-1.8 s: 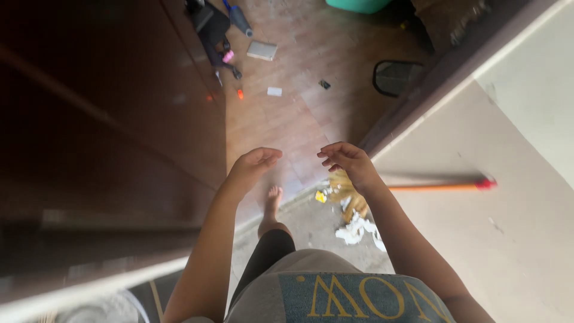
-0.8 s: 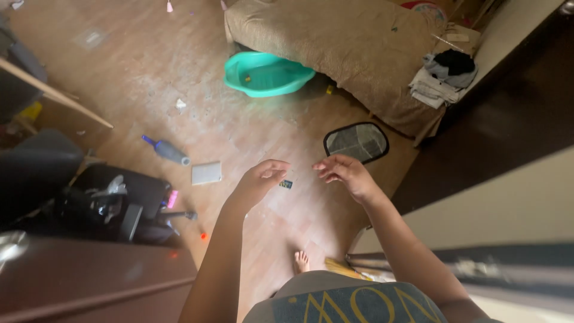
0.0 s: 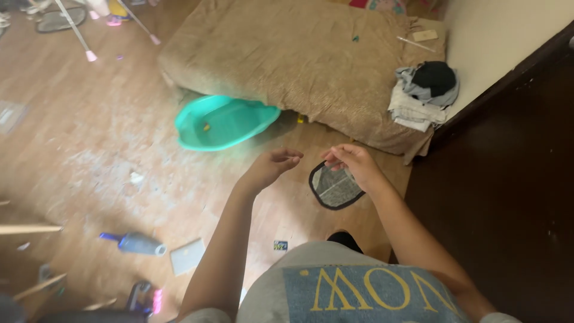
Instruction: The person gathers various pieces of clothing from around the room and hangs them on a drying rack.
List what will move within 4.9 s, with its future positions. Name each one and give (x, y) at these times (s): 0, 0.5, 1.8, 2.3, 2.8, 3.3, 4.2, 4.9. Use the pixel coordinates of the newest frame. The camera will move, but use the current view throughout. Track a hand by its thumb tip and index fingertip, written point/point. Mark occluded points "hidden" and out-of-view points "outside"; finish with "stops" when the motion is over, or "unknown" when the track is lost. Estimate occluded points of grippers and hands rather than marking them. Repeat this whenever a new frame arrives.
teal plastic baby bathtub: (226, 122) (226, 122) (226, 122) (245, 124) (241, 130) (266, 129) (256, 82) (272, 113)
small yellow and red toy: (207, 127) (207, 127) (207, 127) (207, 127) (207, 127) (207, 127) (245, 88) (313, 81)
left hand: (297, 160)/(299, 156) (315, 55)/(314, 59) (259, 114)/(260, 116) (265, 133)/(266, 138) (261, 133)/(258, 143) (270, 142)/(262, 152) (269, 113)/(262, 117) (282, 101)/(281, 109)
right hand: (336, 149)/(328, 155) (341, 45)/(337, 55) (267, 118)/(266, 117) (279, 122)/(273, 122) (268, 136)/(267, 135) (261, 114)/(261, 116) (242, 74)/(239, 70) (310, 74)/(315, 69)

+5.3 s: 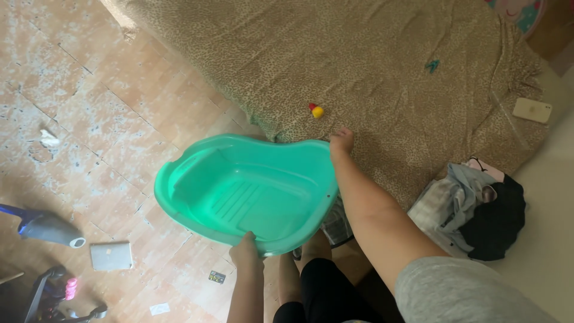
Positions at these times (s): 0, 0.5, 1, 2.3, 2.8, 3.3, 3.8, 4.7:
teal plastic baby bathtub: (248, 195) (230, 202) (179, 305) outside outside outside outside outside
left hand: (251, 231)/(248, 236) (207, 244)/(210, 247) outside outside outside outside outside outside
right hand: (331, 135)/(342, 128) (316, 172)/(326, 161) (248, 217)/(251, 212) outside outside outside outside outside

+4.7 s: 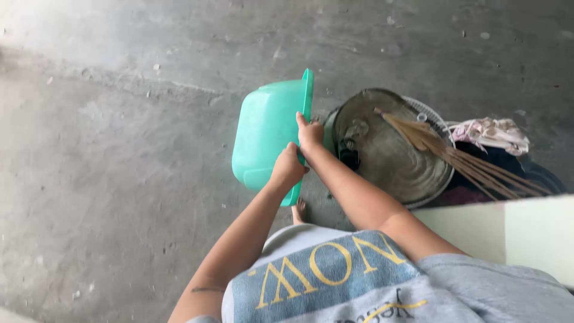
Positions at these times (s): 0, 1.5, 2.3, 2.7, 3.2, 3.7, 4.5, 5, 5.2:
teal plastic baby bathtub: (272, 136) (427, 53) (451, 103) (460, 108) (469, 101) (458, 103) stops
left hand: (307, 170)/(297, 154) (428, 67)/(434, 59) (442, 123)/(459, 120) (445, 135)/(460, 134) (460, 119)/(474, 118) (446, 96)/(453, 99) (342, 113)/(353, 124) outside outside
right hand: (298, 114)/(302, 129) (444, 51)/(446, 54) (464, 130)/(472, 139) (482, 138)/(495, 137) (466, 128)/(485, 129) (447, 98)/(459, 99) (342, 173)/(349, 173) outside outside

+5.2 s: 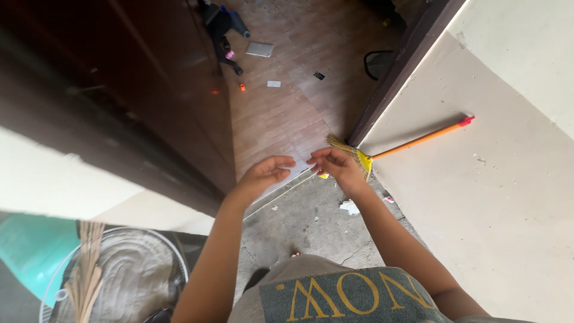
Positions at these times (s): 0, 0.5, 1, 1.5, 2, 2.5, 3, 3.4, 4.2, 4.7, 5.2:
left hand: (287, 173)/(291, 161) (276, 69)/(280, 65) outside outside outside outside outside outside outside outside outside
right hand: (320, 160)/(313, 156) (320, 60)/(315, 63) outside outside outside outside outside outside outside outside outside

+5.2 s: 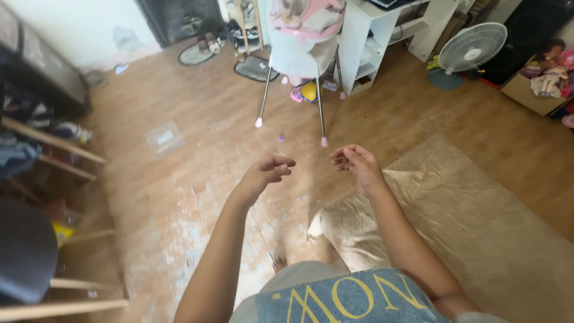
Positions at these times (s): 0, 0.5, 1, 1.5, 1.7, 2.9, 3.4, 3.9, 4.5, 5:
pink and white high chair: (303, 38) (303, 38) (303, 38) (303, 38) (304, 35) (299, 49) (305, 55) (318, 51) (330, 34) (338, 36)
left hand: (284, 168)/(290, 163) (314, 79)/(318, 83) (321, 36)/(322, 41) (329, 16)/(326, 20) (321, 24)/(312, 28) (309, 47)/(285, 53) (314, 58)/(288, 62) (320, 56)/(295, 56) (331, 30)/(307, 27) (335, 32)/(312, 29)
right hand: (347, 151)/(340, 154) (353, 88)/(347, 90) (358, 27)/(354, 30) (352, 3)/(347, 8) (350, 9)/(346, 13) (335, 33)/(335, 36) (343, 40)/(345, 42) (354, 38)/(355, 42) (363, 34)/(362, 37) (368, 35)/(368, 40)

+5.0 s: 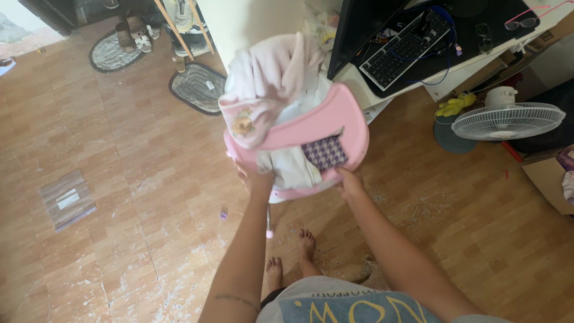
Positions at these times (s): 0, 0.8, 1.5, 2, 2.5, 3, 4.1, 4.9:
pink and white high chair: (294, 130) (285, 118) (290, 127) (290, 127) (290, 127) (290, 127) hidden hidden
pale pink hooded baby towel: (267, 85) (267, 85) (254, 73) (118, 160) outside outside outside hidden
left hand: (272, 174)/(233, 161) (256, 148)/(233, 133) (239, 106)/(226, 92) (51, 199)/(37, 189) outside outside outside unknown
right hand: (337, 167)/(338, 166) (312, 148)/(331, 130) (295, 106)/(293, 105) (247, 62)/(241, 61) (42, 275)/(58, 267) outside outside outside

